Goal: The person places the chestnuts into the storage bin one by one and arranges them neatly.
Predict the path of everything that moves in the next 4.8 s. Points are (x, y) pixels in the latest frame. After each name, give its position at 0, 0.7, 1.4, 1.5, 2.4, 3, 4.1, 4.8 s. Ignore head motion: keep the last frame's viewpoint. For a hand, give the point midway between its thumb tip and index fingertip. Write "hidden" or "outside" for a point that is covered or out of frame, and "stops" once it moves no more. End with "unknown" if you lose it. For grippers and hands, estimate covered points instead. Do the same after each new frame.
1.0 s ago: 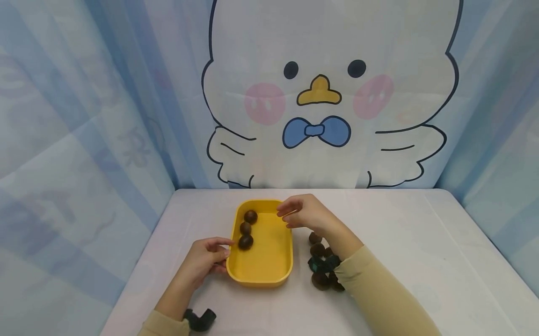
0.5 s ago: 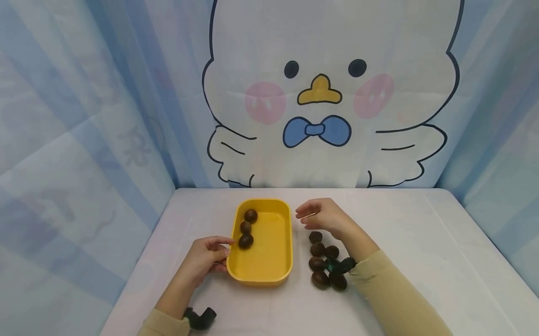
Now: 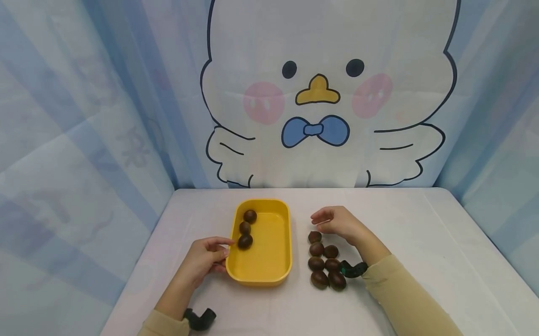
brown chestnut: (315, 237) (315, 237) (317, 238) (318, 238) (316, 234) (306, 232) (278, 228) (262, 229)
right hand: (315, 223) (314, 232) (316, 237) (317, 237) (315, 232) (304, 228) (277, 224) (262, 226)

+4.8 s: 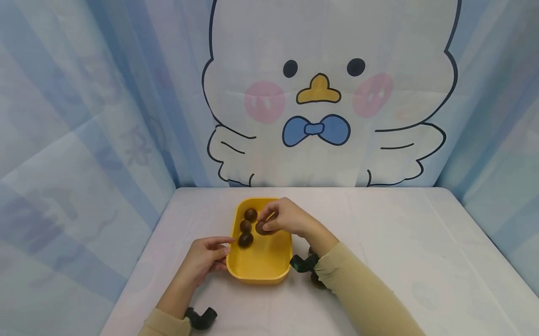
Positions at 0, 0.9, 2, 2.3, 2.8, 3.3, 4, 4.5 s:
brown chestnut: (263, 228) (246, 240) (242, 249) (241, 249) (241, 260) stops
right hand: (263, 225) (248, 237) (242, 245) (241, 246) (243, 244) (249, 241) (260, 233) (277, 226)

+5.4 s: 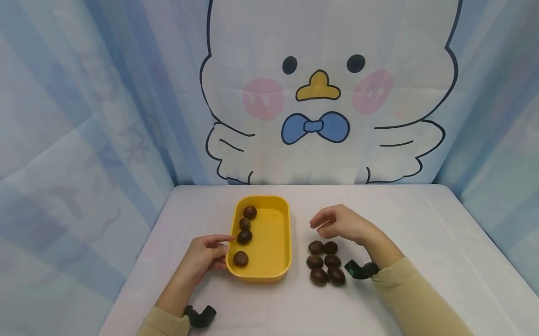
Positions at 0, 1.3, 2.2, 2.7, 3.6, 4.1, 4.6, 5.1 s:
brown chestnut: (330, 247) (332, 246) (321, 232) (302, 225) (270, 220) (257, 220) (246, 233) (245, 241)
right hand: (315, 228) (332, 244) (322, 231) (302, 224) (271, 218) (259, 219) (248, 231) (247, 239)

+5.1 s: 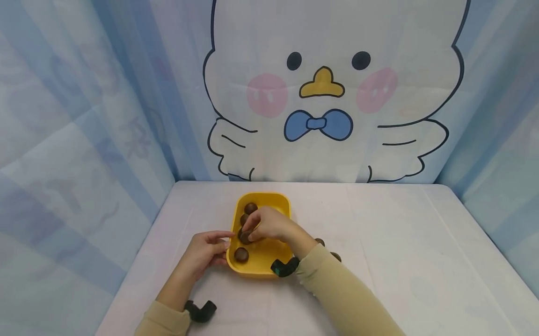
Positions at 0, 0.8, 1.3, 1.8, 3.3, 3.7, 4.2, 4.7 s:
right hand: (249, 236) (248, 240) (248, 239) (252, 232) (280, 223) (290, 222) (304, 225) (316, 230)

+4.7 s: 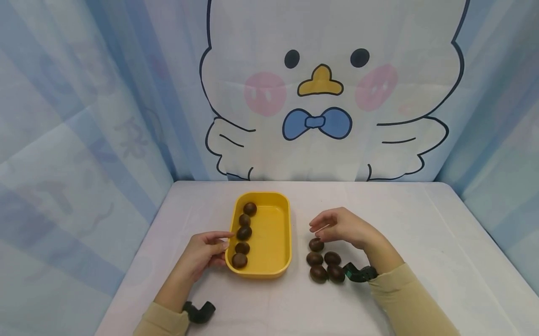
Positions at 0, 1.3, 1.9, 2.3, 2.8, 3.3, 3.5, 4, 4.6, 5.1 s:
brown chestnut: (316, 245) (316, 245) (320, 238) (317, 231) (308, 222) (299, 214) (295, 212) (284, 207) (274, 202) (264, 201)
right hand: (315, 230) (317, 243) (320, 237) (316, 230) (308, 220) (300, 213) (296, 211) (286, 206) (275, 202) (265, 200)

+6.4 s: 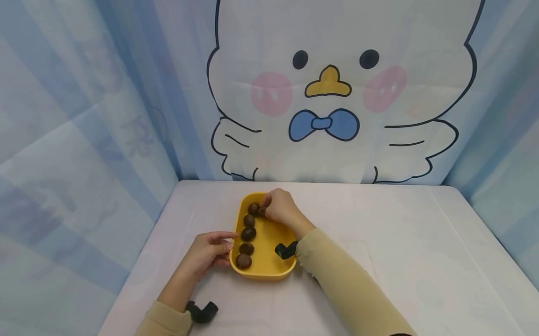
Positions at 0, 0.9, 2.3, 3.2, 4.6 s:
right hand: (265, 210) (266, 206) (276, 204) (303, 214) (336, 251)

